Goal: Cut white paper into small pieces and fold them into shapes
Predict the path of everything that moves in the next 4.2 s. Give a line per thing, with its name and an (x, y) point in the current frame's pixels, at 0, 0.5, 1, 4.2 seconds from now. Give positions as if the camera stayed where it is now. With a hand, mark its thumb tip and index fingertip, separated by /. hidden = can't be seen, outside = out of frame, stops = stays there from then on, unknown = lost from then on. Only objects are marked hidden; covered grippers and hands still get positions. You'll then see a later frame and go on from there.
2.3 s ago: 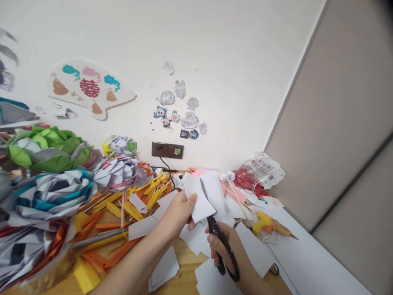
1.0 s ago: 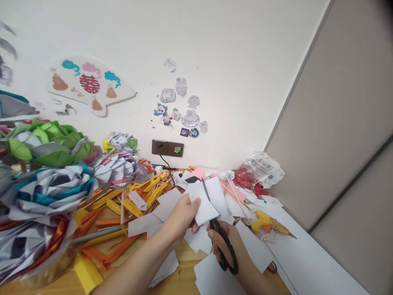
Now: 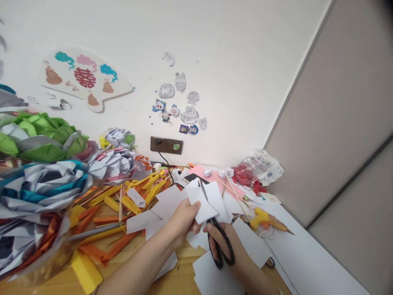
black scissors: (216, 231) (216, 231) (218, 228) (258, 249)
stack of white paper pieces: (201, 204) (201, 207) (201, 202) (142, 220)
left hand: (207, 200)/(202, 208) (209, 205)/(204, 214) (209, 205)/(205, 216) (158, 211)/(157, 212)
right hand: (207, 221)/(210, 243) (211, 216)/(213, 246) (207, 221)/(212, 241) (203, 228)/(218, 208)

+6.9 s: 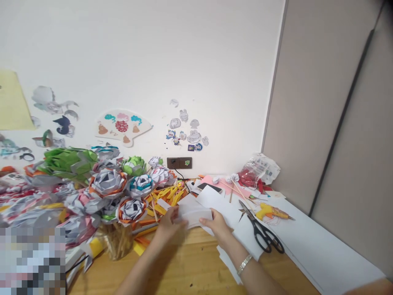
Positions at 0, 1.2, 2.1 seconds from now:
stack of white paper pieces: (194, 215) (197, 222) (198, 219)
left hand: (186, 220)/(182, 209) (184, 229)/(191, 214) (186, 219)/(185, 215)

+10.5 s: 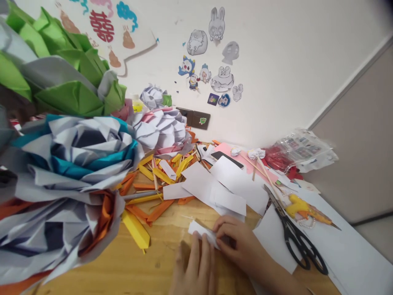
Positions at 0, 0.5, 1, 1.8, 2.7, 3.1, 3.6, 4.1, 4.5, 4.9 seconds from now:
small folded white paper: (203, 234) (205, 234) (209, 234) (209, 234) (203, 225) (210, 230) (211, 233) (210, 233) stops
left hand: (217, 273)/(214, 246) (221, 284)/(210, 237) (220, 285)/(212, 238) (226, 292)/(210, 238) (207, 237)/(212, 230) (206, 239)/(207, 252) (206, 247)/(207, 256) (210, 250)/(211, 257) (206, 245)/(205, 250) (206, 243)/(204, 250)
right hand: (218, 238)/(219, 246) (219, 232)/(217, 239) (215, 240)/(217, 238) (221, 245)/(222, 229) (212, 240)/(217, 240) (232, 243)/(214, 247) (231, 247)/(216, 254) (218, 253)/(219, 256) (214, 250)/(217, 250) (215, 247)/(217, 249)

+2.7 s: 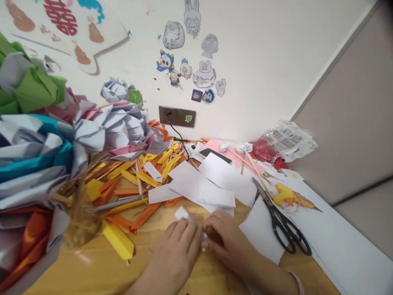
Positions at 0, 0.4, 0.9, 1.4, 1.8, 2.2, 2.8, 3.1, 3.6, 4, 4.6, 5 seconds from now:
small folded white paper: (192, 225) (199, 230) (199, 234) (199, 233) (199, 232) (198, 231) (199, 227) (199, 225) (198, 227) (198, 227) stops
left hand: (196, 238)/(202, 229) (194, 240)/(196, 252) (194, 248)/(196, 257) (198, 252)/(200, 258) (196, 246)/(195, 251) (196, 244)/(193, 251) (197, 242)/(196, 245) (201, 237)/(197, 242) (201, 236)/(195, 243) (199, 244)/(194, 247) (198, 242)/(194, 246) (197, 235)/(194, 245)
right hand: (202, 240)/(207, 239) (221, 240)/(203, 247) (220, 244)/(205, 254) (208, 252)/(208, 256) (205, 249)/(206, 249) (205, 246)/(206, 248) (201, 252)/(203, 239) (201, 252)/(201, 239) (207, 244)/(207, 241) (207, 241)/(207, 241) (202, 245)/(205, 241) (204, 249)/(205, 240)

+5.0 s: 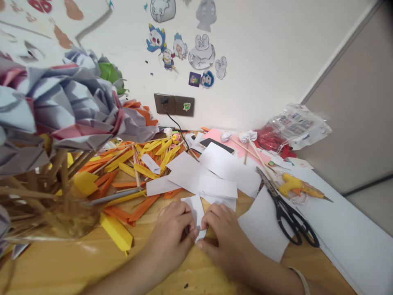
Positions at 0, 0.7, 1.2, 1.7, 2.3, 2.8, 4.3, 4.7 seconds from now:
small folded white paper: (196, 216) (196, 217) (197, 216) (196, 216) (196, 216) (194, 229) (199, 223) (200, 222)
left hand: (196, 227)/(193, 237) (196, 228)/(192, 235) (196, 227)/(191, 234) (196, 227)/(190, 236) (195, 228)/(187, 230) (189, 217)/(195, 205) (199, 242)/(197, 245) (197, 231)/(194, 237)
right hand: (204, 240)/(204, 232) (209, 231)/(205, 228) (208, 231)/(205, 232) (205, 240)/(204, 231) (203, 237)/(204, 219) (207, 240)/(197, 221) (203, 241)/(209, 236) (205, 235)/(210, 234)

